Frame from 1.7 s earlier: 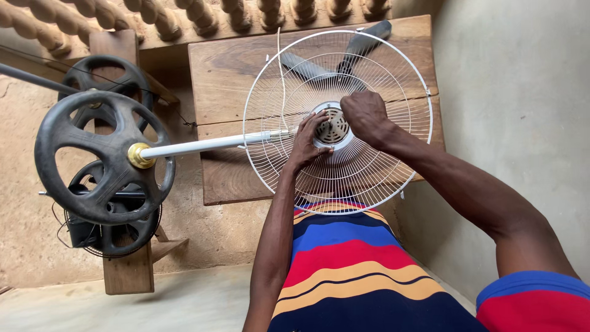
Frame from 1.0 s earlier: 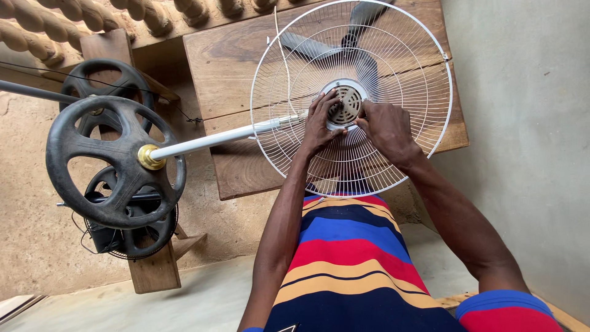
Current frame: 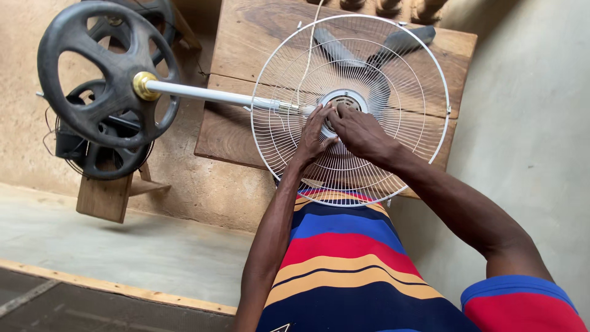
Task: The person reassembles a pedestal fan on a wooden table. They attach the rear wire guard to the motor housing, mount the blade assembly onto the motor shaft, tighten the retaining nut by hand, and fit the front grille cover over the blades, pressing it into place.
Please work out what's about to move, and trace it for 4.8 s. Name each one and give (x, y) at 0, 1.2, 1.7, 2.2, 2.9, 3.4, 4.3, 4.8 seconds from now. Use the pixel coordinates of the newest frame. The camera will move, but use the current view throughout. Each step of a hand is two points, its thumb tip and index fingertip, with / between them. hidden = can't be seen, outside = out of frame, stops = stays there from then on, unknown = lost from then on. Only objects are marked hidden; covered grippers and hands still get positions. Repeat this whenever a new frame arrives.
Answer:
black-handled screwdriver: hidden hidden hidden hidden hidden (377, 79) (354, 80) (353, 77)
left hand: (341, 144)/(335, 107) (337, 149)/(333, 109) (337, 148)/(332, 110) (339, 150)/(333, 111) (344, 144)/(339, 113) (326, 101)/(333, 93) (330, 101)/(335, 89) (330, 100)/(336, 88)
right hand: (334, 133)/(334, 116) (333, 125)/(337, 114) (337, 126)/(348, 127) (341, 127)/(343, 115) (337, 123)/(341, 120) (372, 80)/(380, 65) (354, 80)/(359, 65) (354, 77)/(356, 59)

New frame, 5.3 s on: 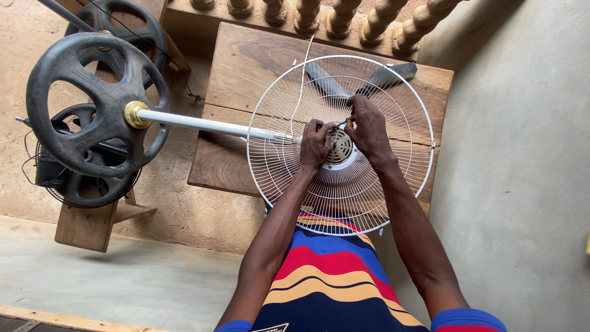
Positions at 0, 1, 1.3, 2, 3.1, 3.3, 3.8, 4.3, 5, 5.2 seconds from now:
black-handled screwdriver: (349, 120) hidden hidden hidden (317, 138) (319, 139) (320, 140) (318, 139) (356, 131) (369, 129)
left hand: (327, 137)/(333, 126) (327, 136)/(330, 126) (325, 136)/(330, 127) (320, 153)/(312, 134) (313, 151)/(310, 141) stops
right hand: (348, 119)/(350, 105) (333, 110)/(344, 109) (329, 104)/(337, 109) (340, 107)/(346, 115) (314, 142)/(326, 138) (318, 143)/(329, 138) (320, 143)/(330, 137) (316, 140)/(327, 138) (306, 132)/(314, 134) (307, 131)/(314, 134)

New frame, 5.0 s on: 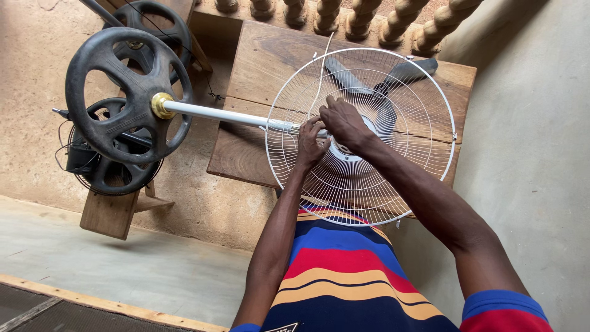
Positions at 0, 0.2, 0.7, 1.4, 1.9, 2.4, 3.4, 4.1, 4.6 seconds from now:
black three-blade fan propeller: (378, 94) (378, 94) (378, 94) (378, 94) (385, 89) (523, 32) (337, 125) stops
black-handled screwdriver: (375, 117) (388, 114) (425, 105) (438, 166) (430, 173) (422, 180) stops
left hand: (333, 139)/(328, 126) (332, 139)/(328, 126) (335, 136)/(331, 125) (372, 131)/(373, 131) (372, 128)/(373, 129) (377, 129)/(378, 117) (350, 115)/(356, 119) (356, 121)/(355, 131) (358, 116)/(357, 127)
right hand: (325, 119)/(332, 120) (326, 118)/(333, 120) (421, 97)/(423, 97) (442, 161)/(448, 160) (398, 124)/(402, 124) (543, 90)/(564, 78) (370, 150)/(371, 146) (364, 139)/(360, 142) (367, 132)/(362, 135)

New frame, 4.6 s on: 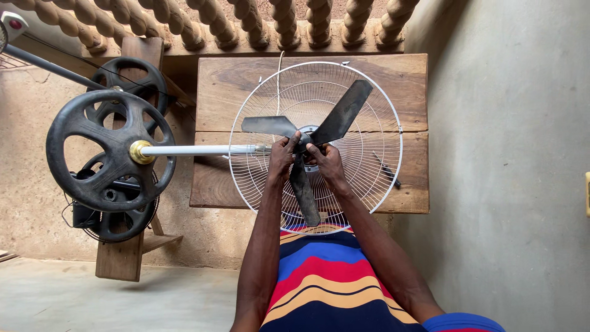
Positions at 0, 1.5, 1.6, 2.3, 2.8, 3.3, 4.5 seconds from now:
black three-blade fan propeller: (301, 142) (266, 135) (276, 141) (294, 140) stops
left hand: (297, 133)/(302, 142) (264, 127)/(274, 128) (274, 133)/(282, 134) (292, 138)/(299, 140) (297, 134)/(302, 137) (304, 136)/(306, 141) (302, 136)/(304, 143)
right hand: (309, 146)/(308, 149) (412, 169)/(414, 166) (426, 159)/(429, 156) (318, 146)/(313, 147) (314, 145)/(313, 142) stops

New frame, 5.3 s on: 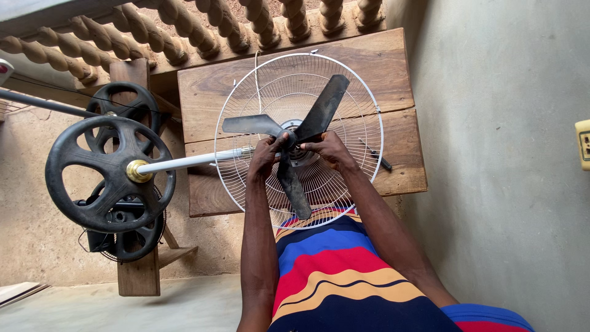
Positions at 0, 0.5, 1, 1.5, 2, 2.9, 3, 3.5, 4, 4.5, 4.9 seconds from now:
black-handled screwdriver: (379, 159) (379, 159) (386, 153) (324, 155) (326, 156) (323, 160) (323, 159) (323, 156) stops
right hand: (304, 146)/(304, 143) (395, 118)/(392, 114) (386, 142)/(389, 142) (321, 157)/(319, 148) (325, 161)/(325, 154) (320, 162)/(321, 158) (319, 164)/(320, 158) (324, 155)/(323, 161) (320, 153)/(325, 147) (324, 151)/(332, 160) (317, 152)/(319, 148)

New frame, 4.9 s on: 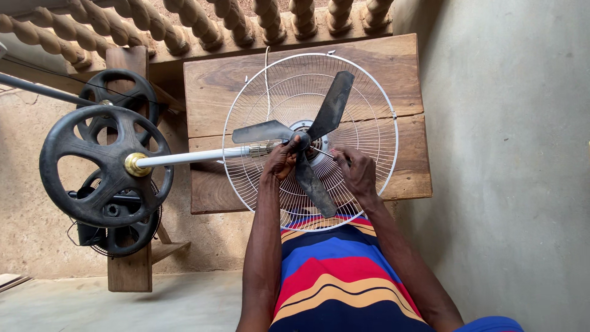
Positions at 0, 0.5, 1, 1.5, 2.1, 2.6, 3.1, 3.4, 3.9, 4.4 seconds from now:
black-handled screwdriver: (335, 158) (331, 160) (333, 159) (332, 161) (331, 163) (332, 158) (335, 157) (337, 156) (342, 146) (349, 148)
left hand: (295, 140)/(301, 143) (295, 139)/(302, 143) (294, 141)/(301, 143) (295, 140)/(302, 145) (293, 142)/(301, 145) (294, 142)/(302, 145) (296, 142)/(304, 144) (297, 141)/(306, 141) (300, 140)/(309, 139) (304, 141)/(314, 142)
right hand: (334, 155)/(337, 151) (324, 160)/(333, 155) (331, 160)/(334, 155) (324, 163)/(334, 156) (323, 165)/(333, 150) (335, 157)/(341, 161) (333, 159)/(339, 154) (332, 160)/(345, 148) (338, 148)/(345, 143) (350, 153)/(356, 140)

